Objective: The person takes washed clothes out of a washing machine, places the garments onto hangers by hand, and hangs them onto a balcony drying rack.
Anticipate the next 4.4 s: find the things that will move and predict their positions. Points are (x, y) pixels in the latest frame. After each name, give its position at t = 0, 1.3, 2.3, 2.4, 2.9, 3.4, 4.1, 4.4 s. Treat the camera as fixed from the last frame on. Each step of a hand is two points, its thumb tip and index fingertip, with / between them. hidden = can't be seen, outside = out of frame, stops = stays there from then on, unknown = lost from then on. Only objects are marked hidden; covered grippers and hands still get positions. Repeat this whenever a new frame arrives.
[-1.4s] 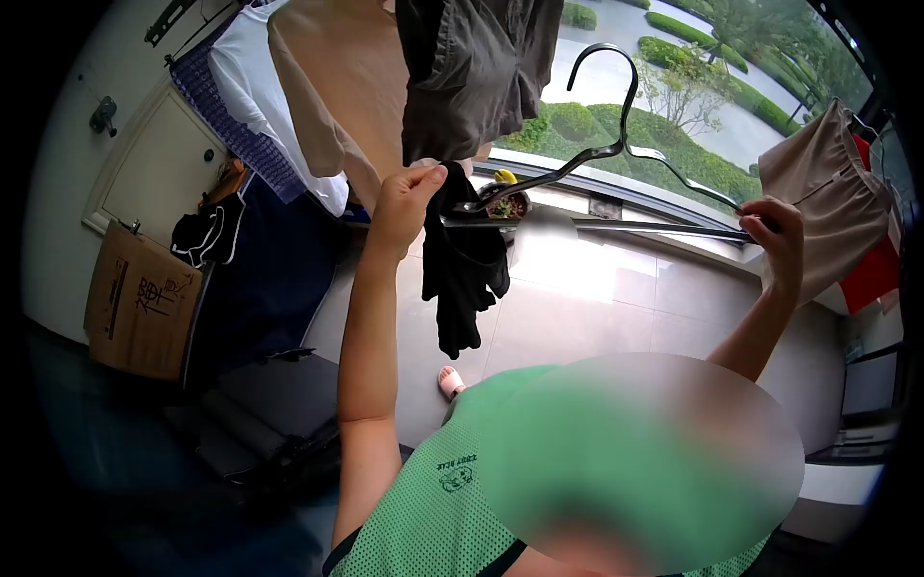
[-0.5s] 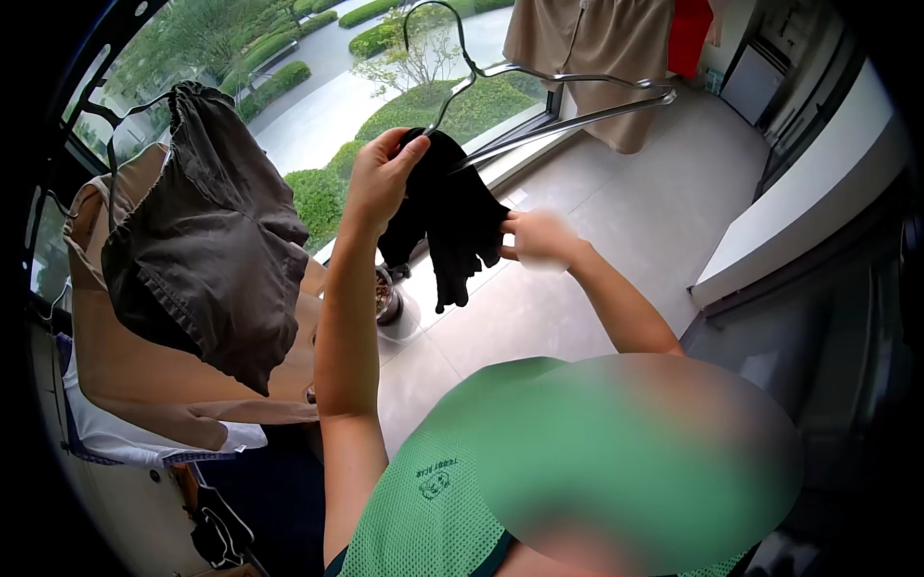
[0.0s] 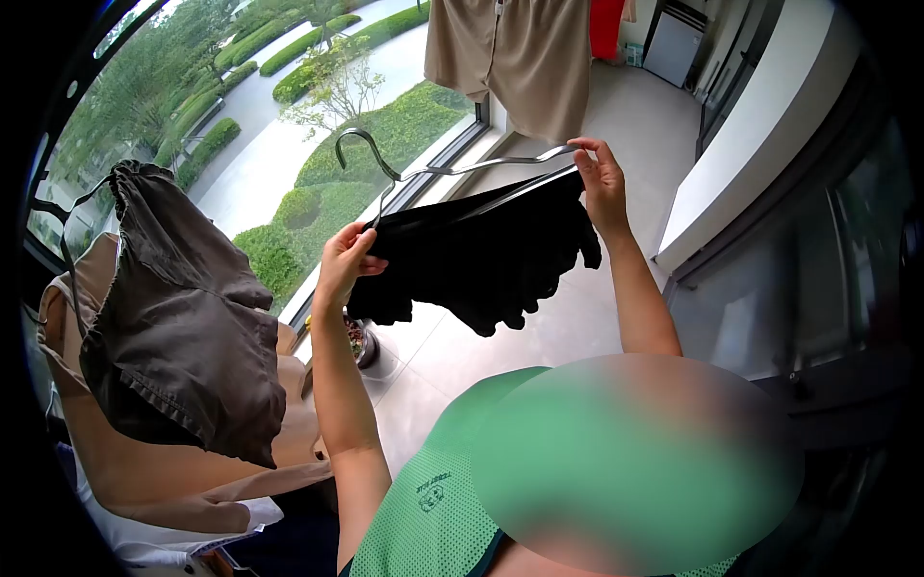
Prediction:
black T-shirt: (479, 257) (498, 214) (506, 211) (504, 217) (515, 218) (544, 190) (523, 121) (487, 107)
silver metal hanger: (416, 180) (444, 131) (461, 120) (464, 120) (482, 126) (497, 108) (494, 22) (476, 13)
left hand: (370, 229)/(375, 228) (396, 159)/(398, 151) (412, 137)/(416, 131) (419, 137)/(420, 131) (419, 155)/(429, 143) (444, 126)/(438, 131) (437, 49)/(425, 50) (423, 35)/(411, 40)
right hand: (576, 151)/(571, 154) (612, 146)/(592, 124) (582, 152)/(584, 147) (573, 154)/(575, 145) (578, 148)/(578, 136) (595, 126)/(595, 113) (592, 59)/(594, 47) (576, 62)/(584, 59)

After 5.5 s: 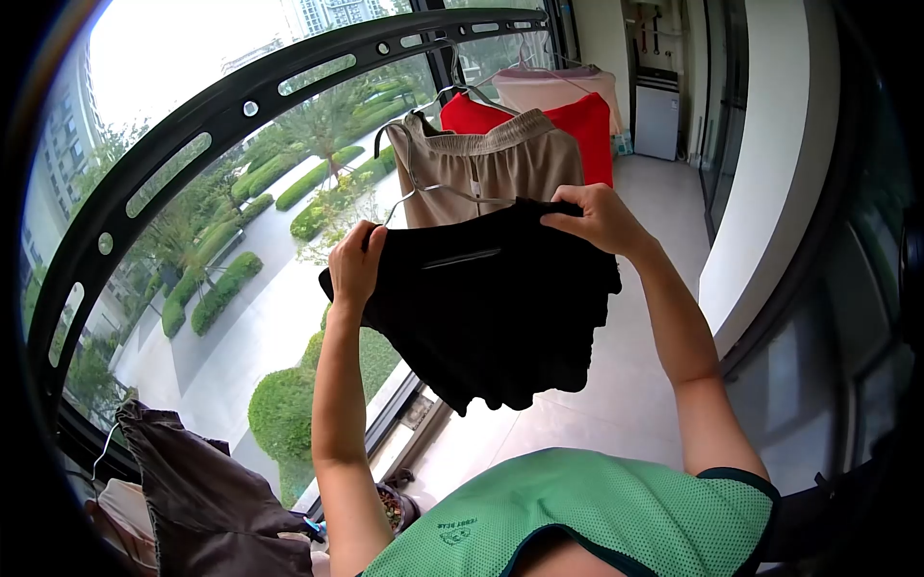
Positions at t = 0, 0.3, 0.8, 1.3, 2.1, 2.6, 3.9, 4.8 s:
black T-shirt: (484, 304) (478, 302) (480, 290) (476, 296) (483, 231) (479, 199) (493, 200) (500, 199)
silver metal hanger: (424, 196) (439, 209) (426, 199) (423, 198) (432, 130) (448, 111) (449, 101) (443, 95)
beige shorts on a hanger: (488, 170) (494, 175) (487, 169) (487, 163) (477, 135) (568, 108) stops
left hand: (382, 228)/(375, 235) (399, 233)/(376, 243) (384, 226)/(366, 239) (380, 223)/(364, 233) (397, 155)/(381, 167) (423, 104)/(407, 112) (406, 132)/(409, 124) (404, 198)/(413, 201)
right hand: (544, 224)/(559, 218) (550, 128)/(563, 100) (519, 123)/(530, 121) (532, 124)/(540, 125) (526, 113)/(535, 96) (549, 138)/(555, 144) (533, 116)/(533, 106) (602, 150)/(600, 153)

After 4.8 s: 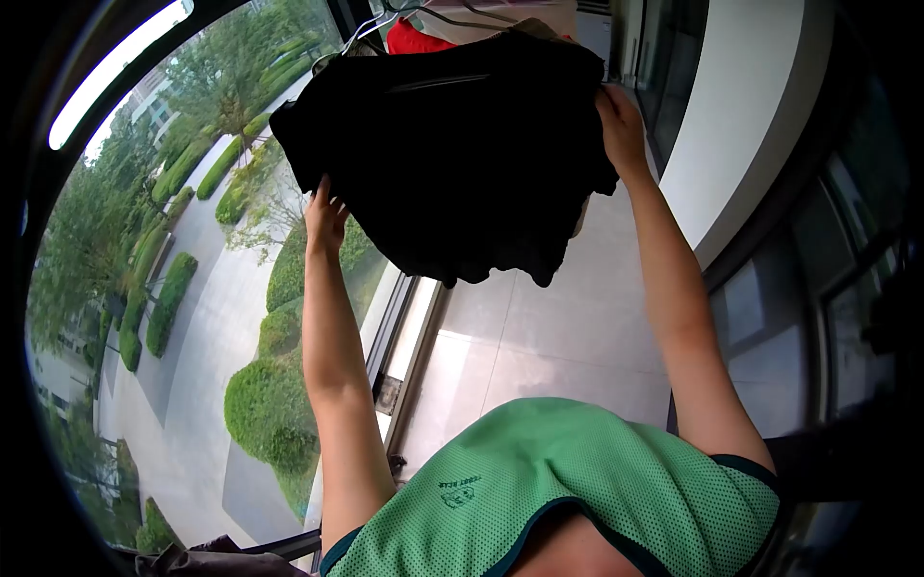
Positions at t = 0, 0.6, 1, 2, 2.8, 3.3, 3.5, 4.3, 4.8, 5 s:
black T-shirt: (455, 159) (463, 158) (451, 159) (449, 170) (419, 162) (457, 153) (458, 154) (462, 157) (463, 161) (469, 166)
left hand: (326, 176)/(337, 176) (349, 194)/(380, 184) (319, 204)/(357, 196) (275, 218)/(290, 205) (505, 176)/(523, 184) (564, 154)/(584, 157) (547, 147)/(578, 146) (546, 168)/(562, 164) (550, 170)/(565, 170) (557, 176)/(569, 179)
right hand: (596, 89)/(589, 91) (570, 154)/(585, 140) (608, 147)/(596, 149) (625, 143)/(613, 154) (560, 161)/(549, 168) (596, 135)/(592, 147) (602, 134)/(598, 142) (627, 127)/(633, 121) (625, 101)/(630, 111) (616, 97)/(620, 103)

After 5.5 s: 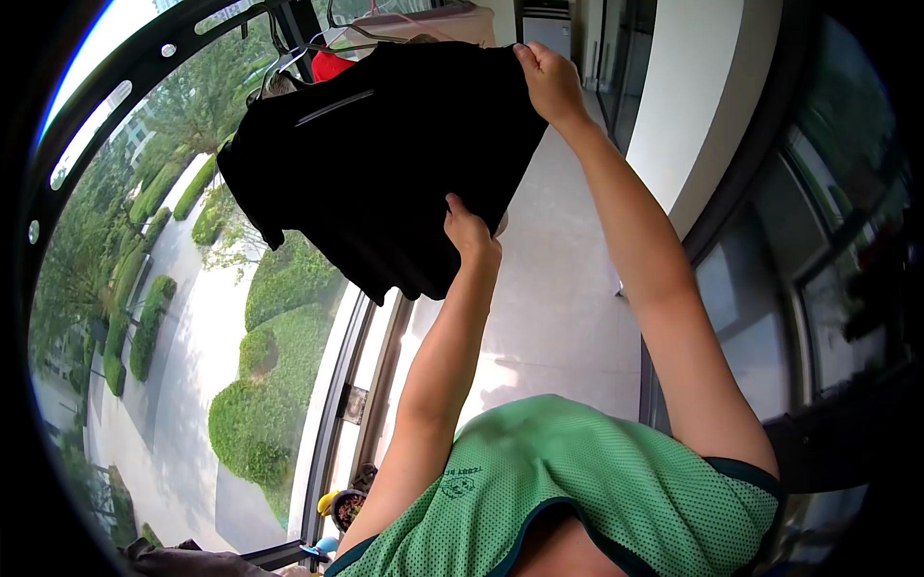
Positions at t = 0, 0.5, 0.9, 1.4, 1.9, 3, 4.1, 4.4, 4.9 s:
black T-shirt: (387, 162) (380, 175) (361, 181) (346, 182) (318, 201) (314, 197) (350, 183) (354, 184) (352, 197)
left hand: (444, 196)/(456, 192) (480, 217)/(501, 236) (237, 232)/(230, 248) (201, 254)/(214, 243) (163, 299)/(177, 289) (154, 289)/(168, 287) (250, 225)/(259, 224) (234, 237)/(247, 247) (235, 251)/(248, 260)
right hand: (515, 48)/(521, 66) (477, 72)/(493, 83) (507, 80)/(510, 71) (285, 250)/(288, 286) (266, 248)/(259, 253) (281, 235)/(281, 232) (455, 160)/(459, 159) (506, 134)/(503, 131) (500, 129)/(504, 128)

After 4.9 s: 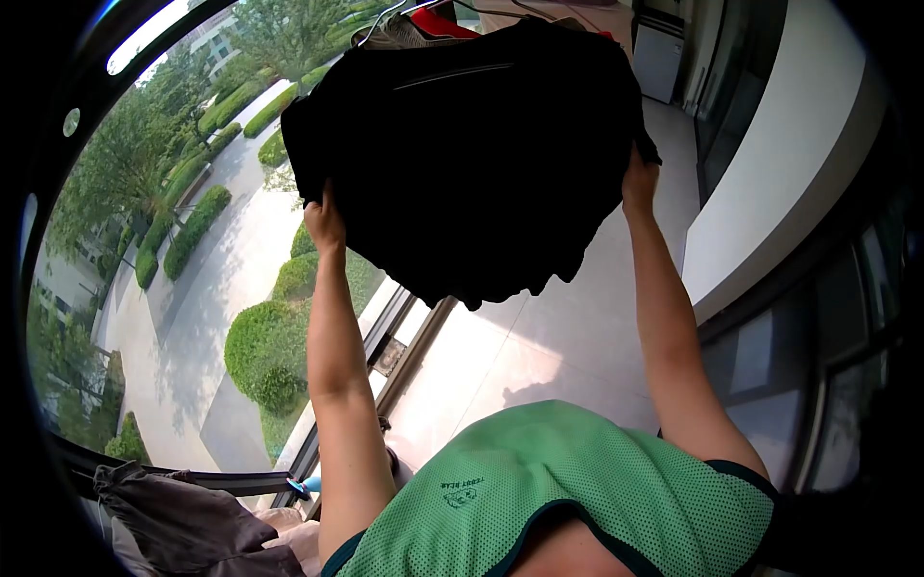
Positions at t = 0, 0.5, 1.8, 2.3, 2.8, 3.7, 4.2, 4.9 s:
black T-shirt: (469, 159) (462, 165) (465, 170) (481, 176) (474, 176) (473, 153) (475, 145) (436, 187)
left hand: (325, 179)/(333, 192) (359, 238)/(369, 236) (367, 280)/(377, 276) (364, 276)/(374, 277) (410, 320)/(415, 319) (392, 300)/(402, 302) (404, 227)/(409, 224) (468, 302)/(466, 318)
right hand: (633, 138)/(632, 137) (577, 207)/(577, 205) (598, 231)/(592, 226) (620, 225)/(615, 227) (601, 287)/(594, 286) (604, 262)/(599, 267) (577, 193)/(588, 186) (604, 215)/(598, 218)

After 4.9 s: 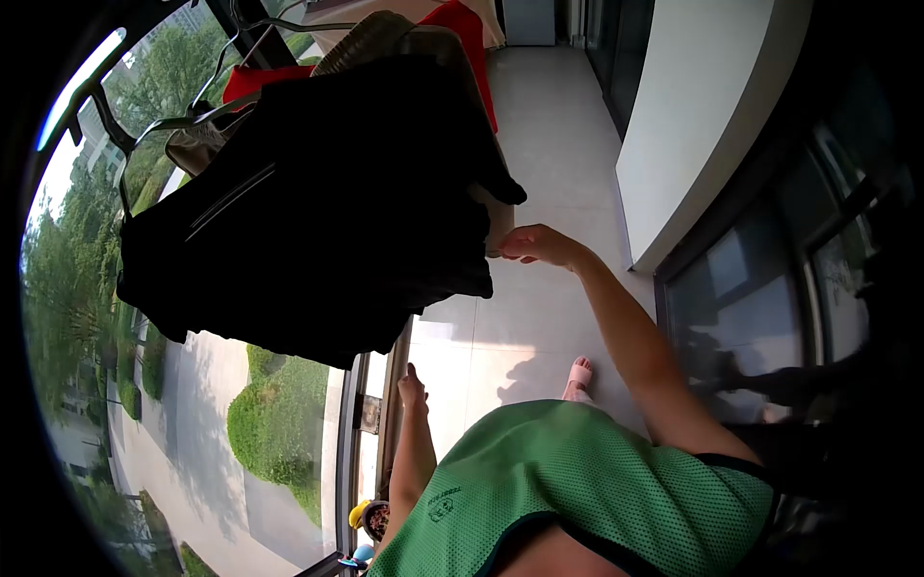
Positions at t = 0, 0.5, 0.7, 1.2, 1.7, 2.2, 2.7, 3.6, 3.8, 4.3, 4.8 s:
left hand: (410, 364)/(415, 375) (578, 169)/(578, 175) (566, 132)/(576, 142) (577, 59)/(581, 67) (535, 40)/(537, 44) outside/(552, 2) outside outside stops
right hand: (506, 248)/(502, 249) (594, 189)/(589, 196) (583, 162)/(579, 169) (595, 77)/(592, 84) (567, 34)/(566, 39) (570, 7)/(569, 10) outside outside outside (526, 13)/(526, 15) outside

